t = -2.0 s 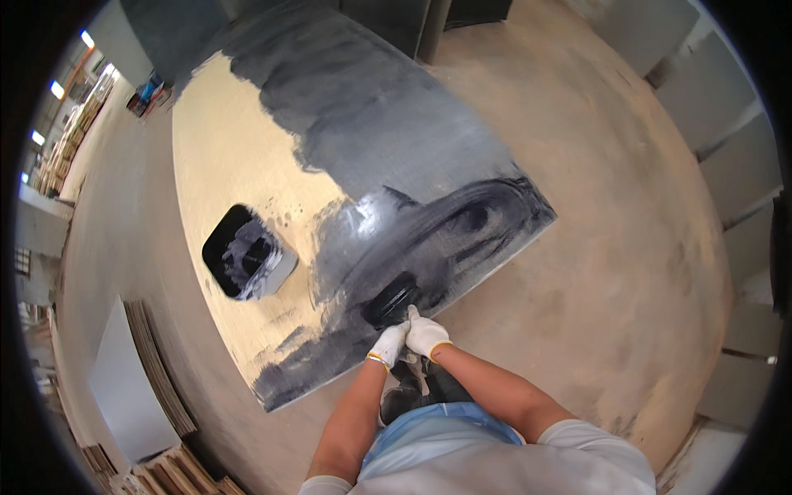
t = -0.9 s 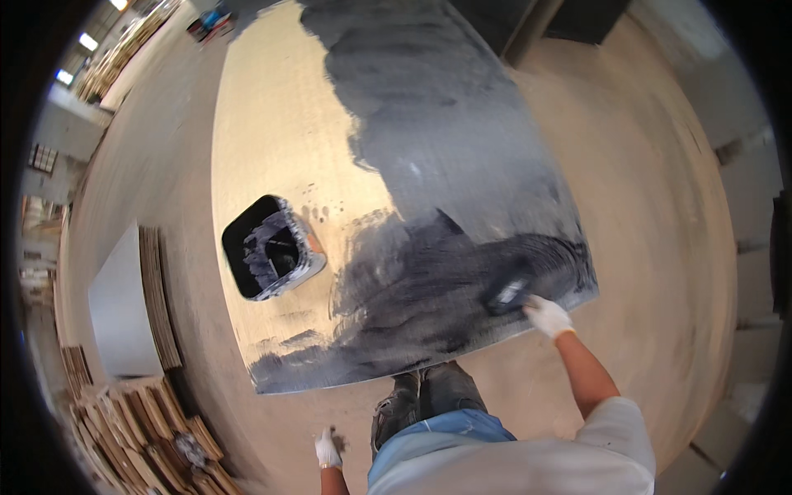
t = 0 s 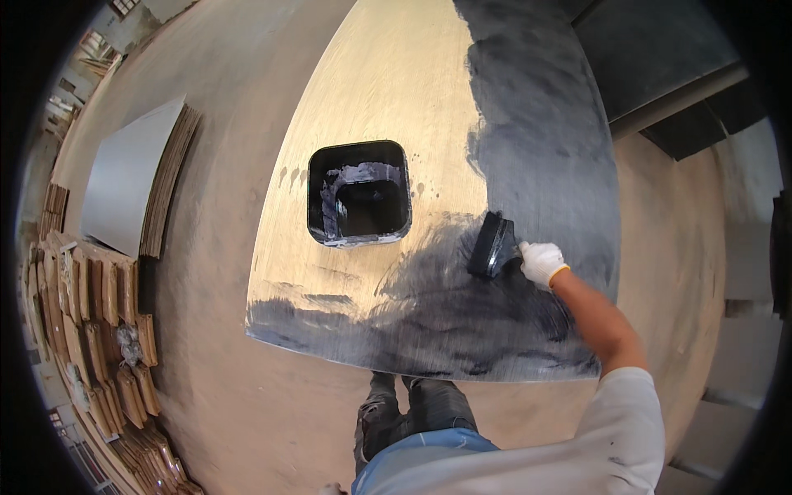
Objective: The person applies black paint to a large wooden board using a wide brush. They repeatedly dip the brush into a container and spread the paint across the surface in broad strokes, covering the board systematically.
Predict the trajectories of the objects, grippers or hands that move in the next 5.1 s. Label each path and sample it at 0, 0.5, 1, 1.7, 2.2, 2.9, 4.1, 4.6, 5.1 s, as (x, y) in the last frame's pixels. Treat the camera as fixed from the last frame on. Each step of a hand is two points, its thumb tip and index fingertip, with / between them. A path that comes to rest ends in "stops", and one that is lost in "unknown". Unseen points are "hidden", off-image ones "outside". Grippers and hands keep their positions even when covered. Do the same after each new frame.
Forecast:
wide black paint brush: (494, 246) (489, 219) (498, 203) (506, 201) (499, 204) (467, 241) (449, 314) (409, 329) (287, 292)
left hand: (332, 474)/(337, 477) (341, 474)/(344, 474) (336, 460)/(339, 460) (339, 454)/(342, 454) (337, 445)/(341, 445) (335, 439)/(339, 439) (222, 363)/(227, 366) (241, 308)/(250, 307) (228, 306)/(235, 305)
right hand: (528, 260)/(530, 252) (525, 210)/(526, 208) (534, 208)/(531, 207) (539, 200)/(540, 199) (530, 200)/(530, 199) (507, 231)/(508, 228) (462, 345)/(463, 347) (414, 359)/(416, 360) (297, 318)/(309, 313)

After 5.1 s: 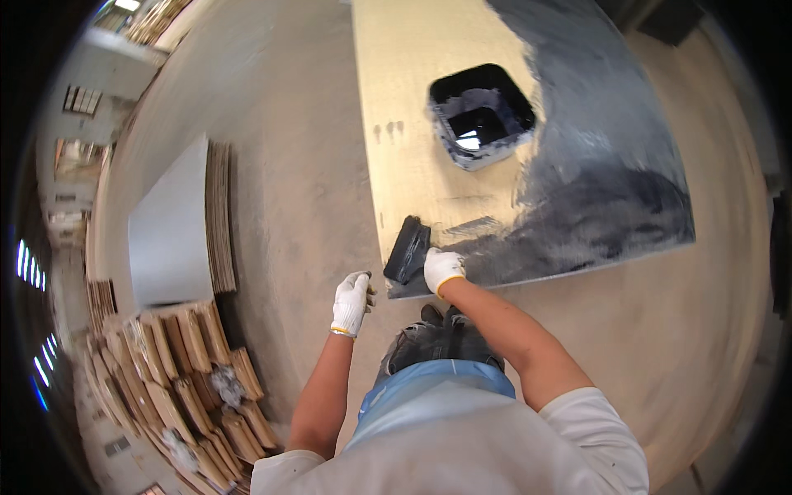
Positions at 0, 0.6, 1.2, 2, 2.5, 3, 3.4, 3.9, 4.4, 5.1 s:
wide black paint brush: (410, 250) (401, 254) (397, 268) (401, 265) (419, 252) (410, 232) (475, 239) (415, 264) (502, 260) (485, 245)
left hand: (359, 282)/(364, 281) (374, 400)/(380, 398) (397, 415)/(403, 412) (403, 413)/(410, 411) (400, 413)/(407, 411) (393, 409)/(400, 408) (396, 414)/(401, 412) (378, 397)/(384, 396) (390, 414)/(396, 414) (314, 357)/(319, 360)
right hand: (430, 270)/(438, 262) (419, 258)/(433, 248) (411, 261)/(428, 250) (417, 268)/(434, 262) (431, 258)/(450, 251) (427, 240)/(444, 234) (489, 249)/(505, 246) (433, 266)/(447, 262) (510, 277)/(523, 280) (484, 262)/(496, 275)

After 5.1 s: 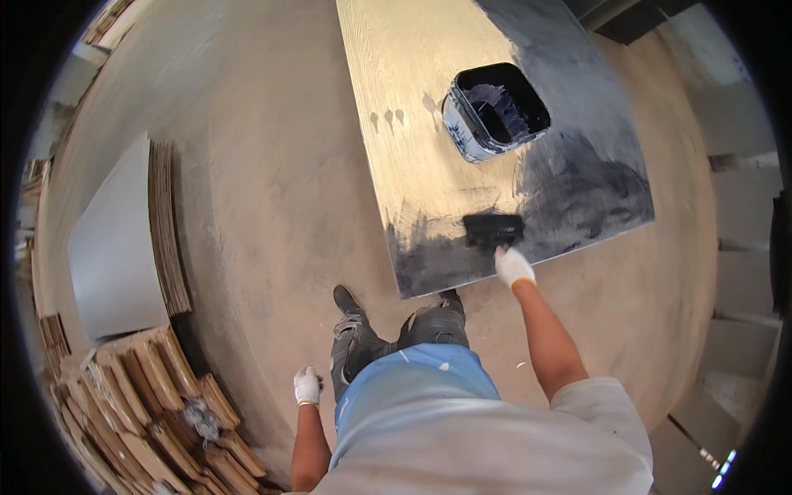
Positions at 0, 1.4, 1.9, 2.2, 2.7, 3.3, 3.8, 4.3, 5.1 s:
wide black paint brush: (494, 231) (554, 139) (486, 114) (442, 59) outside outside (456, 109) (404, 170) (371, 145)
square paint bucket: (495, 113) (497, 116) (476, 97) (437, 43) outside outside stops
left hand: (310, 365)/(316, 368) (460, 110)/(450, 128) (447, 81)/(451, 94) (410, 36)/(417, 44) outside outside outside (363, 32)/(368, 19) (389, 35)/(388, 24)
right hand: (496, 248)/(504, 260) (557, 186)/(567, 179) (479, 129)/(482, 137) (442, 65)/(445, 73) outside/(406, 3) outside (429, 113)/(447, 121) (367, 162)/(388, 178) (332, 143)/(355, 157)

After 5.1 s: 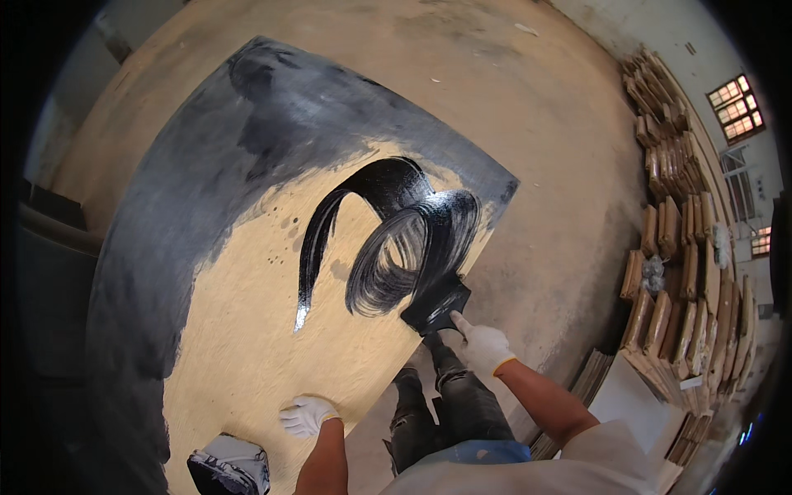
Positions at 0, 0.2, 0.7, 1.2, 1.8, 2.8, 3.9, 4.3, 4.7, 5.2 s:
wide black paint brush: (437, 306) (475, 253) (481, 248) (439, 319) (483, 262) (493, 216) (423, 210) (402, 193) (383, 168) (382, 159)
right hand: (468, 334)/(458, 308) (494, 295)/(487, 267) (510, 281)/(498, 255) (480, 345)/(463, 321) (514, 292)/(502, 268) (521, 243)/(509, 221) (459, 229)/(445, 203) (430, 217)/(416, 194) (408, 188)/(394, 166) (424, 181)/(408, 159)

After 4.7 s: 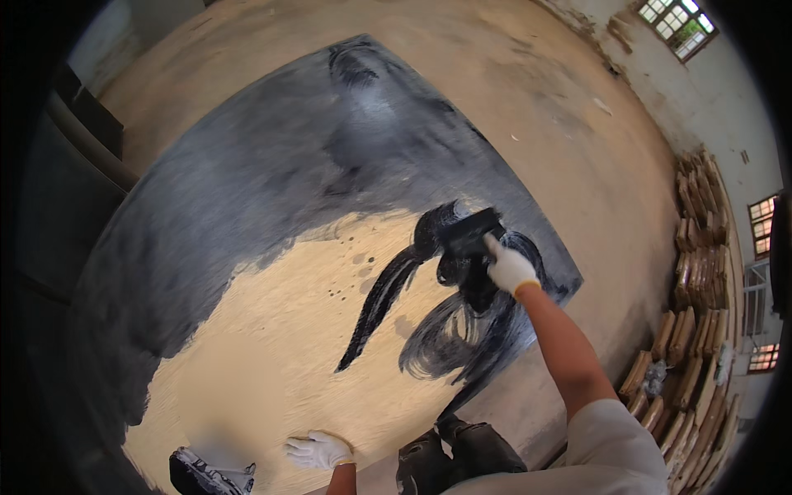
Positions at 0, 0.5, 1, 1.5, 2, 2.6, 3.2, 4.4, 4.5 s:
wide black paint brush: (471, 233) (472, 222) (451, 234) (409, 223) (398, 237) (338, 248) (340, 254) (327, 325) (318, 326)
left hand: (307, 434)/(287, 440) (306, 431)/(286, 437) (296, 427)/(283, 436) (309, 424)/(296, 439) (316, 424)/(303, 440) stops
right hand: (491, 261)/(483, 234) (506, 258)/(496, 231) (480, 273)/(466, 250) (441, 251)/(428, 228) (423, 268)/(408, 239) (375, 271)/(355, 245) (368, 285)/(350, 258) (369, 341)/(345, 318) (361, 332)/(338, 311)

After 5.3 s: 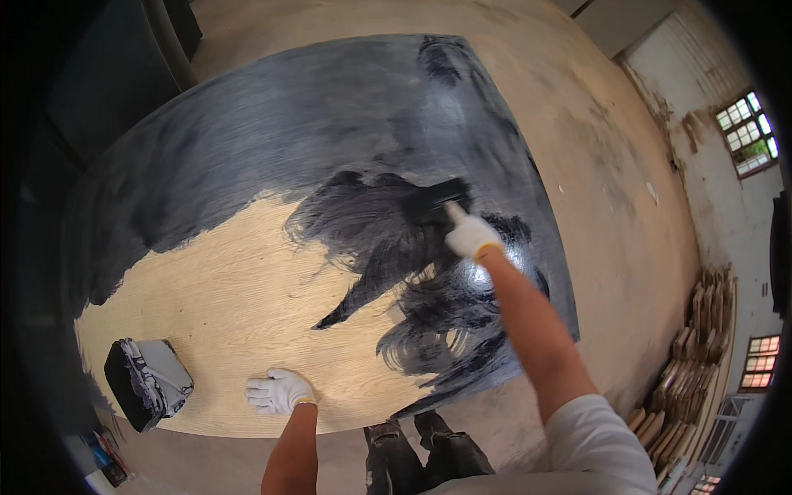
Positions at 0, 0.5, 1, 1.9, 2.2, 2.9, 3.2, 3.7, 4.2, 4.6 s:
wide black paint brush: (438, 202) (454, 238) (479, 223) (378, 332) (393, 283) (466, 352) (447, 351) (412, 386) (440, 291) (523, 307)
right hand: (454, 237)/(449, 209) (472, 280)/(468, 246) (500, 261)/(495, 227) (410, 362)/(401, 327) (411, 326)/(401, 289) (465, 395)/(474, 364) (461, 389)/(460, 356) (450, 415)/(441, 385) (469, 330)/(459, 302) (526, 335)/(529, 308)

